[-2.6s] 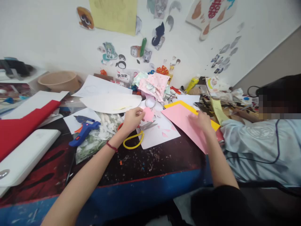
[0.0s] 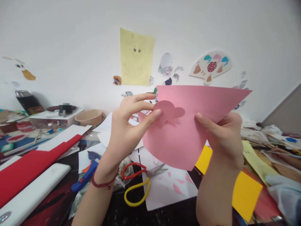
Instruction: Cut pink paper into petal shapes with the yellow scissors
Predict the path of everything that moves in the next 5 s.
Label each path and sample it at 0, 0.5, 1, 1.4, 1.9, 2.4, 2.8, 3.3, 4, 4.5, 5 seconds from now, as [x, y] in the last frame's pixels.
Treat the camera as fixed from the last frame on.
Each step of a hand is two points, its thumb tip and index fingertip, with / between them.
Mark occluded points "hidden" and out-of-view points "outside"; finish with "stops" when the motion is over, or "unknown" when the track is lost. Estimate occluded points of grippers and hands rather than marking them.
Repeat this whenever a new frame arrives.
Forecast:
small pink petal cutout: [168, 113] [158, 111] [161, 115] [169, 117] [172, 116] stops
large pink paper sheet: [181, 126] [164, 137] [164, 138] [167, 142] [167, 139] [167, 141] stops
left hand: [160, 113]/[160, 115] [154, 113]/[151, 113] [161, 117]/[150, 109] [167, 121]/[152, 99] [165, 118]/[161, 120] [165, 118]/[162, 120] [165, 118]/[162, 121] [165, 119]/[163, 120] [164, 119]/[163, 120] [165, 117]/[162, 119] [164, 116]/[161, 119]
right hand: [196, 116]/[199, 114] [183, 119]/[185, 119] [178, 124]/[181, 117] [178, 124]/[184, 110] [181, 122]/[186, 112] [180, 122]/[185, 113] [180, 125]/[187, 112] [181, 123]/[187, 112] [181, 124]/[189, 112] [181, 124]/[188, 110] [181, 126]/[190, 108]

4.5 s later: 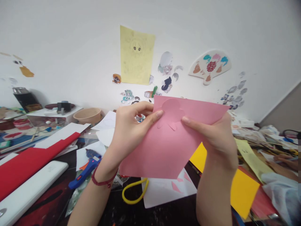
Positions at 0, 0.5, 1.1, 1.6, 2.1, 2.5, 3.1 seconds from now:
small pink petal cutout: [171, 113] [171, 113] [171, 113] [171, 114] [171, 114] [169, 113] [153, 128]
large pink paper sheet: [166, 137] [166, 138] [166, 139] [166, 139] [167, 139] [167, 137] [138, 162]
left hand: [165, 113]/[161, 115] [163, 112]/[161, 115] [164, 112]/[161, 115] [165, 113]/[161, 115] [164, 113]/[160, 116] [160, 110]/[155, 117] [151, 120]/[144, 125]
right hand: [180, 120]/[188, 106] [180, 122]/[190, 105] [180, 121]/[188, 109] [180, 122]/[192, 99] [181, 120]/[191, 99] [194, 115]/[196, 109] [150, 130]/[179, 128]

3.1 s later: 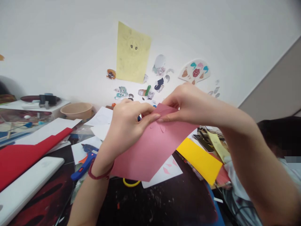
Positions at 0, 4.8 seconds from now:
scissors with yellow and red handles: [132, 182] [153, 149]
left hand: [159, 114]/[153, 118] [142, 151]/[134, 141]

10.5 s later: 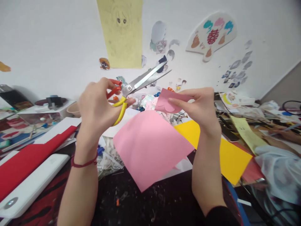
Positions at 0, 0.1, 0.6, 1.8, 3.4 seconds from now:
large pink paper sheet: [151, 146] [153, 139] [160, 139] [159, 140] [162, 144]
scissors with yellow and red handles: [128, 90] [122, 91] [138, 110] [143, 113] [151, 113]
left hand: [135, 101]/[119, 92] [128, 104]/[114, 87] [139, 124]/[134, 109] [139, 120]/[130, 117] [151, 120]/[140, 116]
right hand: [171, 99]/[173, 104] [175, 98]/[175, 100] [180, 99]/[173, 103] [175, 98]/[172, 101] [170, 98]/[168, 100]

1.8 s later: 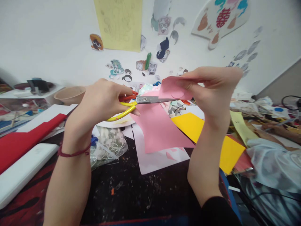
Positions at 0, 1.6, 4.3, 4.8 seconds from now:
small pink petal cutout: [176, 90] [168, 88] outside outside
large pink paper sheet: [160, 129] [163, 134] [216, 136] [214, 136]
scissors with yellow and red handles: [141, 99] [150, 100] [181, 122] [181, 122]
left hand: [136, 108]/[126, 104] [150, 108]/[138, 104] [180, 131]/[176, 126] [179, 131]/[175, 126]
right hand: [181, 81]/[178, 84] [174, 81]/[172, 83] unknown

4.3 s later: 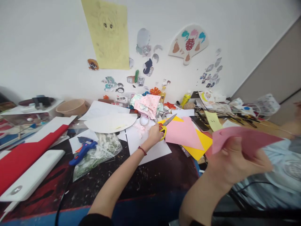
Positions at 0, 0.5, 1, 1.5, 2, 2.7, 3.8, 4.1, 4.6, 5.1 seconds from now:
small pink petal cutout: [229, 146] [236, 150] [203, 133] [143, 114] [138, 106] [135, 102] [137, 104] [138, 102] stops
scissors with yellow and red handles: [165, 124] [165, 124] [154, 125] [127, 96] [126, 91] [118, 89] [123, 88] [123, 88] [126, 91] [123, 93]
small pink paper rectangle: [247, 139] [255, 145] [209, 130] [147, 110] [141, 102] [138, 95] [140, 98] [142, 97] stops
left hand: [164, 131]/[161, 127] [164, 132]/[161, 128] [156, 126]/[153, 123] [138, 101]/[132, 105] [139, 103]/[127, 101] [134, 95]/[123, 99] [136, 100]/[124, 99] [137, 99]/[125, 99] [139, 99]/[128, 102] [137, 99]/[127, 101]
right hand: [232, 140]/[245, 158] [236, 147]/[253, 164] [202, 129]/[206, 134] [143, 110]/[159, 112] [137, 104]/[146, 108] [135, 96]/[141, 102] [134, 101]/[141, 106] [135, 99]/[143, 105] [138, 98]/[140, 101] [136, 97]/[137, 99]

